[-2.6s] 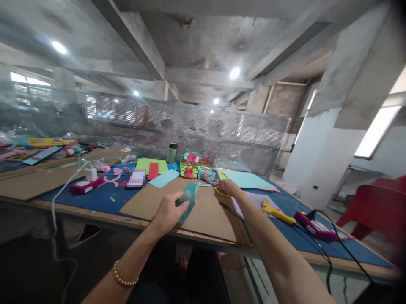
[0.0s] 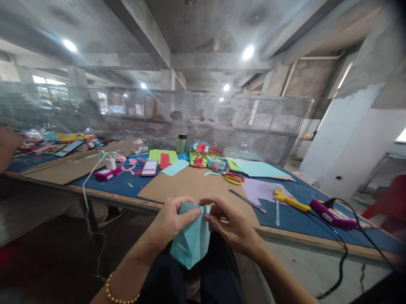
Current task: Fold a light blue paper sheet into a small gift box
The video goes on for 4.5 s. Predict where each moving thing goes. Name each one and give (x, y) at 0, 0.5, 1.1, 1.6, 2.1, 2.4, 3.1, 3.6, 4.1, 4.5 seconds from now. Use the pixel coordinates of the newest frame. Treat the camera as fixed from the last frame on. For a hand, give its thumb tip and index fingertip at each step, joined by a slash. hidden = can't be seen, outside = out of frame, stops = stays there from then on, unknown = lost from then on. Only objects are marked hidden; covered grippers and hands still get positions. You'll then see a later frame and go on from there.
light blue folded paper box: (192, 237) (203, 231) (204, 231) (204, 230) (205, 235) (205, 234) (204, 232) (202, 241) (202, 244) (200, 249)
left hand: (204, 209)/(200, 213) (199, 211)/(200, 210) (200, 210)/(204, 213) (201, 211)/(204, 216) (202, 212)/(205, 217) (202, 211)/(204, 216) (202, 211)/(203, 216) (201, 215)/(206, 215) (201, 215)/(205, 218) (205, 220)/(204, 221)
right hand: (207, 215)/(201, 206) (209, 211)/(207, 201) (212, 213)/(209, 205) (213, 215)/(209, 210) (212, 217)/(210, 208) (212, 218)/(210, 208) (210, 219)/(208, 213) (210, 220)/(207, 220) (210, 218)/(207, 219) (213, 222)/(211, 226)

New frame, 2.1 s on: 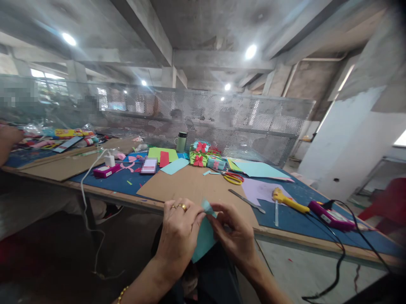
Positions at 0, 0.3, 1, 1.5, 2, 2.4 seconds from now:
light blue folded paper box: (204, 234) (204, 234) (203, 232) (201, 240) (200, 243) (199, 248)
left hand: (202, 212)/(204, 216) (201, 211)/(203, 215) (201, 211)/(202, 216) (201, 214)/(205, 214) (200, 215)/(205, 218) (204, 219)/(203, 220)
right hand: (211, 216)/(210, 207) (211, 218)/(209, 207) (209, 218)/(207, 213) (209, 219)/(206, 220) (210, 218)/(206, 218) (212, 221)/(210, 225)

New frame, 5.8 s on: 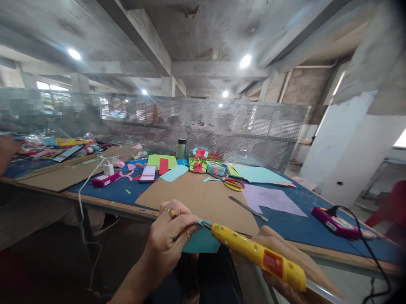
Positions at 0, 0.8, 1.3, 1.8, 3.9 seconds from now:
light blue folded paper box: (201, 239) (202, 239) (202, 240) (203, 240) (191, 193)
yellow hot glue gun: (258, 256) (261, 257) (261, 257) (262, 258) (271, 195)
left hand: (193, 223)/(202, 222) (193, 224)/(202, 223) (193, 224)/(202, 223) (193, 224)/(202, 223) (209, 214)/(207, 207)
right hand: (262, 274)/(248, 252) (263, 262)/(248, 256) (263, 262)/(250, 258) (263, 264)/(249, 259) (270, 199)/(271, 202)

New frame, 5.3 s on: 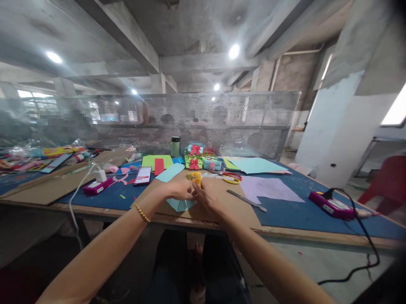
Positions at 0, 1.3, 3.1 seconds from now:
yellow hot glue gun: (197, 179) (207, 177) (203, 188)
left hand: (192, 198)/(188, 200) (176, 190)/(179, 195) (178, 189)/(175, 194)
right hand: (192, 181)/(193, 189) (210, 181)/(218, 194) (204, 190)/(207, 195)

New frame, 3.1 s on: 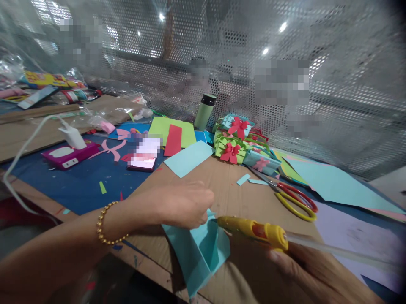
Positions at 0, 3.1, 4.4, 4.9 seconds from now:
yellow hot glue gun: (254, 231) hidden (278, 227) (272, 229)
left hand: (199, 213)/(191, 220) (201, 212)/(194, 220) (195, 215)/(196, 228) (201, 216)/(198, 231)

